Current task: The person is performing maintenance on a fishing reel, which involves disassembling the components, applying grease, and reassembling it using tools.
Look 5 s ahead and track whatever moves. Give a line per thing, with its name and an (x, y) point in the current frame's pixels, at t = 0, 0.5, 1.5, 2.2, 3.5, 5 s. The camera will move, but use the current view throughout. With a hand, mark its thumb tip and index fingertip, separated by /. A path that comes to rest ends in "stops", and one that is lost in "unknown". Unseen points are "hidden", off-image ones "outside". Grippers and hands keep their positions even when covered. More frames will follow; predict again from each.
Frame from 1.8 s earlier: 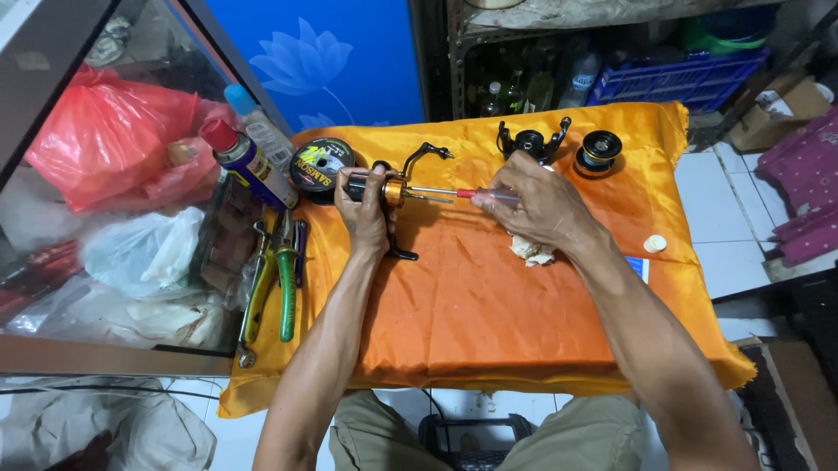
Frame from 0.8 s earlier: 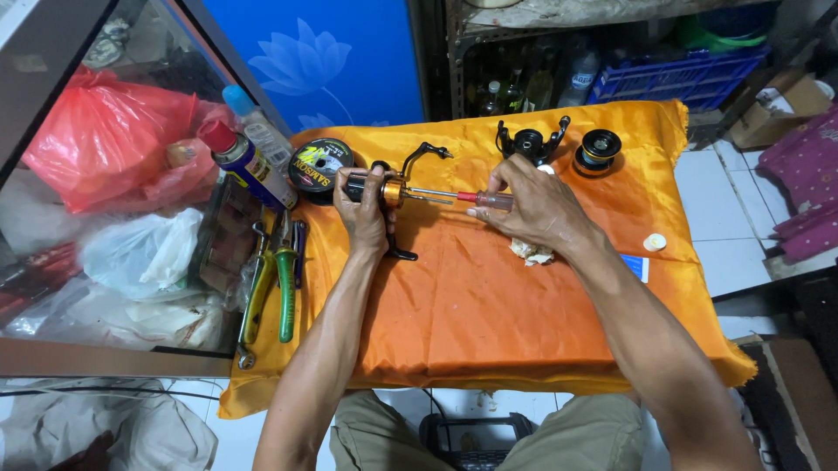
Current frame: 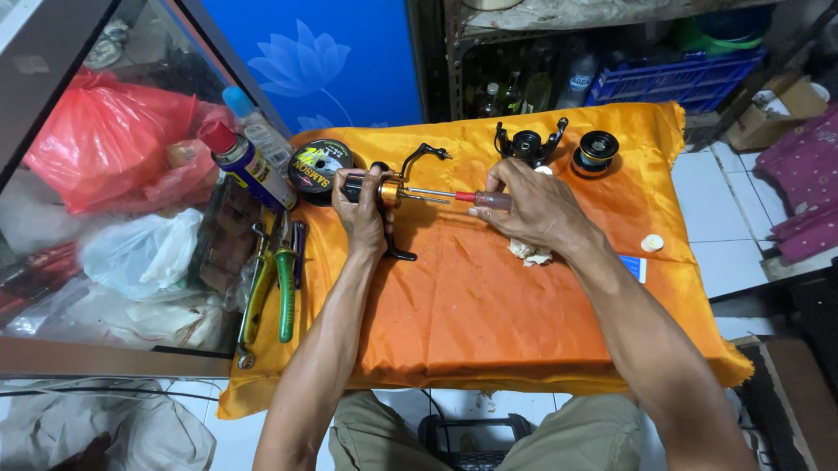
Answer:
black fishing reel body: (371, 192) (370, 192) (368, 191) (403, 205) (406, 203) (356, 195)
red-handled screwdriver: (466, 196) (465, 196) (473, 194) (480, 192) (440, 212) (404, 175)
gold metal collar ring: (389, 192) (389, 192) (386, 190) (419, 220) (427, 216) (357, 191)
left hand: (376, 165)/(367, 174) (375, 166)/(366, 175) (371, 164)/(366, 174) (420, 188)/(422, 184) (431, 189)/(421, 196) (339, 164)/(351, 172)
right hand: (475, 214)/(490, 190) (476, 211)/(483, 184) (485, 197)/(490, 194) (494, 197)/(499, 192) (447, 232)/(446, 220) (405, 209)/(416, 202)

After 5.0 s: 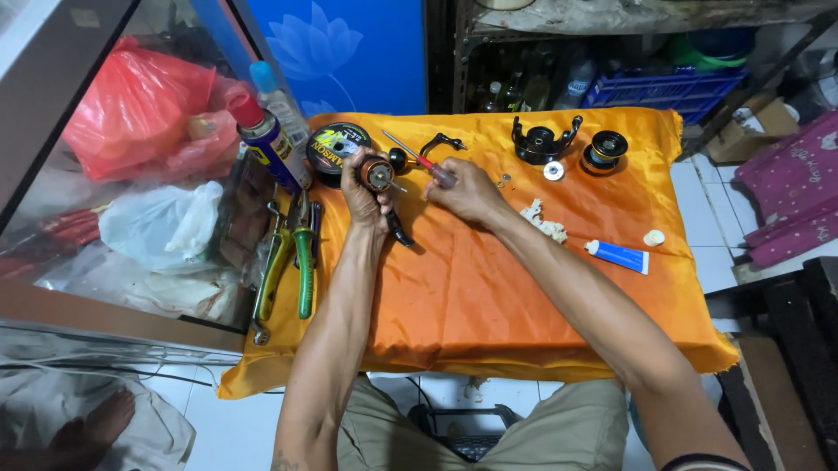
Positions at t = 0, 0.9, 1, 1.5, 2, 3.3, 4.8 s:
black fishing reel body: (376, 178) (393, 175) (394, 174) (395, 172) (393, 172) (383, 169) (386, 170)
red-handled screwdriver: (424, 161) (472, 186) (470, 192) stops
gold metal collar ring: (377, 174) (409, 171) (410, 171) (411, 171) (412, 171) (403, 169) (405, 170)
left hand: (362, 146)/(372, 155) (396, 147)/(393, 159) (397, 146)/(393, 159) (400, 145)/(394, 160) (402, 145)/(393, 160) (393, 144)/(386, 158) (394, 146)/(387, 159)
right hand: (424, 195)/(434, 188) (485, 195)/(483, 181) (484, 199)/(484, 188) (485, 197)/(486, 185) (486, 197)/(486, 186) (472, 199)/(483, 187) (469, 204)/(491, 188)

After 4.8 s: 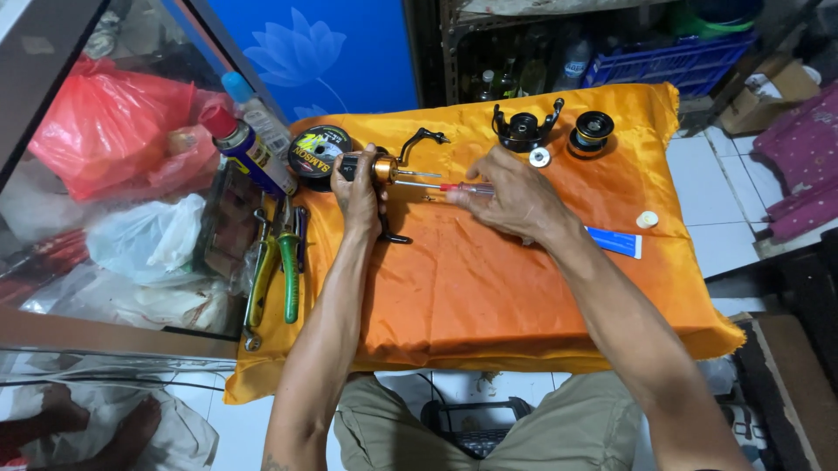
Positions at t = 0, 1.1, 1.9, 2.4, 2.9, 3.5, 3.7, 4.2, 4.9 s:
black fishing reel body: (365, 170) (368, 171) (367, 170) (365, 170) (366, 169) (368, 169) (367, 170) (379, 172) (388, 175)
gold metal collar ring: (385, 169) (387, 170) (386, 168) (384, 168) (385, 167) (385, 167) (385, 167) (400, 170) (413, 183)
left hand: (371, 145)/(366, 158) (375, 146)/(368, 161) (374, 144)/(366, 159) (371, 144)/(365, 158) (372, 144)/(364, 160) (367, 144)/(364, 158) (368, 143)/(365, 158) (380, 145)/(379, 161) (408, 150)/(396, 164)
right hand: (450, 198)/(474, 181) (455, 190)/(483, 191) (461, 188)/(486, 190) (465, 190)/(483, 183) (462, 204)/(482, 179) (470, 203)/(479, 175) (471, 202)/(473, 179) (453, 198)/(486, 185) (431, 206)/(458, 192)

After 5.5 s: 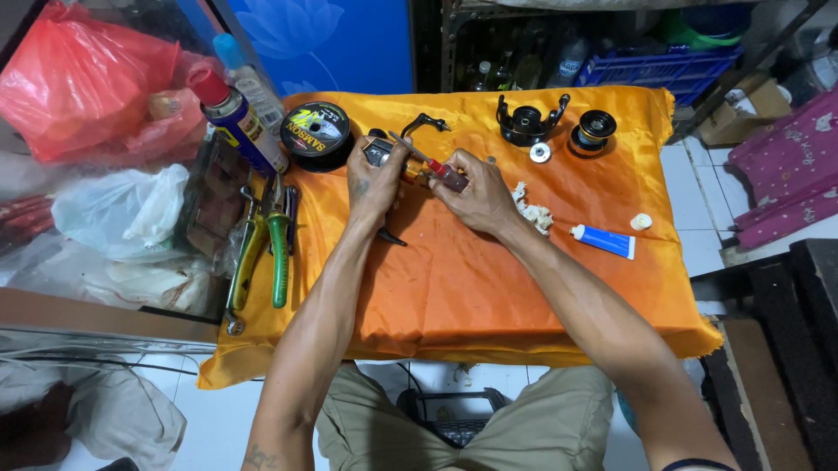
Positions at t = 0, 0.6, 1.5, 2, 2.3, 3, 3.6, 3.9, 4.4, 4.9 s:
black fishing reel body: (385, 158) (369, 156) (387, 166) (408, 167) (409, 166) (414, 170) (416, 170) (415, 169) (417, 169) (389, 159)
red-handled screwdriver: (433, 165) (448, 148) (458, 145) (446, 153) (442, 153) (440, 153) (438, 149) (436, 155) (437, 158) (455, 145)
gold metal collar ring: (411, 171) (390, 157) (403, 164) (431, 178) (433, 178) (435, 184) hidden hidden hidden (451, 182)
small silver retainer plate: hidden (438, 176) (405, 192) stops
left hand: (409, 140)/(395, 152) (383, 132)/(374, 148) (388, 129)/(392, 143) (431, 159)/(422, 155) (431, 160)/(422, 155) (440, 161)/(429, 161) (436, 161)/(427, 163) (436, 163)/(428, 164) (440, 168)/(431, 166) (395, 135)/(389, 141)
right hand: (433, 188)/(452, 184) (436, 180)/(444, 181) (442, 164)/(457, 176) (435, 190)/(454, 176) (427, 192)/(449, 177) (435, 191)/(453, 173) (439, 186)/(454, 176) (438, 187)/(453, 178) (440, 190)/(455, 181) (455, 177)/(461, 166)

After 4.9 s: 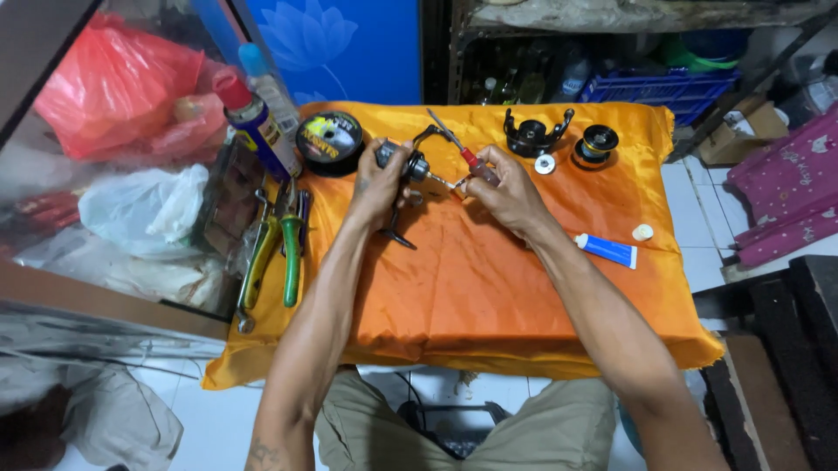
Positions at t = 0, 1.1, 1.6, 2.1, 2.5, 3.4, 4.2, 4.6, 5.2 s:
black fishing reel body: (402, 165) (378, 161) (375, 158) (382, 163) (383, 166) (386, 170) (391, 154) (407, 155) (454, 178)
red-handled screwdriver: (466, 153) (442, 178) (514, 131) (466, 163) (465, 182) (453, 190) (474, 193) stops
gold metal collar ring: (461, 188) (441, 216) stops
left hand: (410, 142)/(403, 149) (369, 132)/(380, 140) (365, 129)/(377, 138) (373, 134)/(387, 141) (374, 137)/(394, 142) (374, 138)/(405, 145) (349, 132)/(383, 137) (370, 132)/(396, 132) (441, 159)/(454, 155)
right hand: (466, 183)/(472, 173) (438, 191)/(456, 193) (506, 146)/(523, 151) (466, 184)/(476, 183) (469, 202)/(481, 191) (462, 205)/(470, 191) (432, 233)/(435, 175) (454, 190)/(449, 166) (494, 158)/(524, 104)

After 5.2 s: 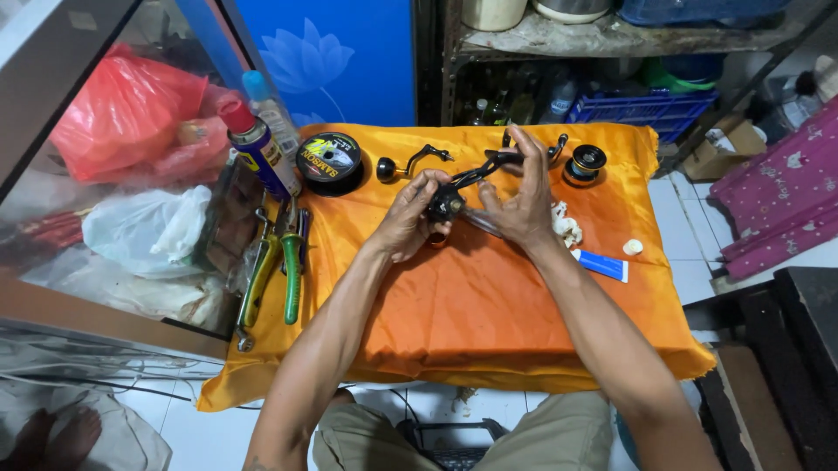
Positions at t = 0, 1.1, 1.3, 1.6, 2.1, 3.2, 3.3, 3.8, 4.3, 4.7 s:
left hand: (436, 181)/(448, 177) (436, 180)/(438, 170) (436, 180)/(439, 170) (435, 180)/(441, 172) (435, 190)/(446, 173) (447, 206)/(439, 182) (446, 205)/(440, 177) (435, 189)/(438, 189) (435, 188)/(434, 174) (436, 191)/(426, 170)
right hand: (487, 180)/(514, 129) (459, 197)/(463, 190) (460, 198)/(461, 188) (459, 200)/(460, 188) (464, 194)/(467, 186) (472, 186)/(467, 169) (470, 184)/(467, 165) (462, 196)/(473, 160) (453, 198)/(460, 180) (455, 198)/(458, 177)

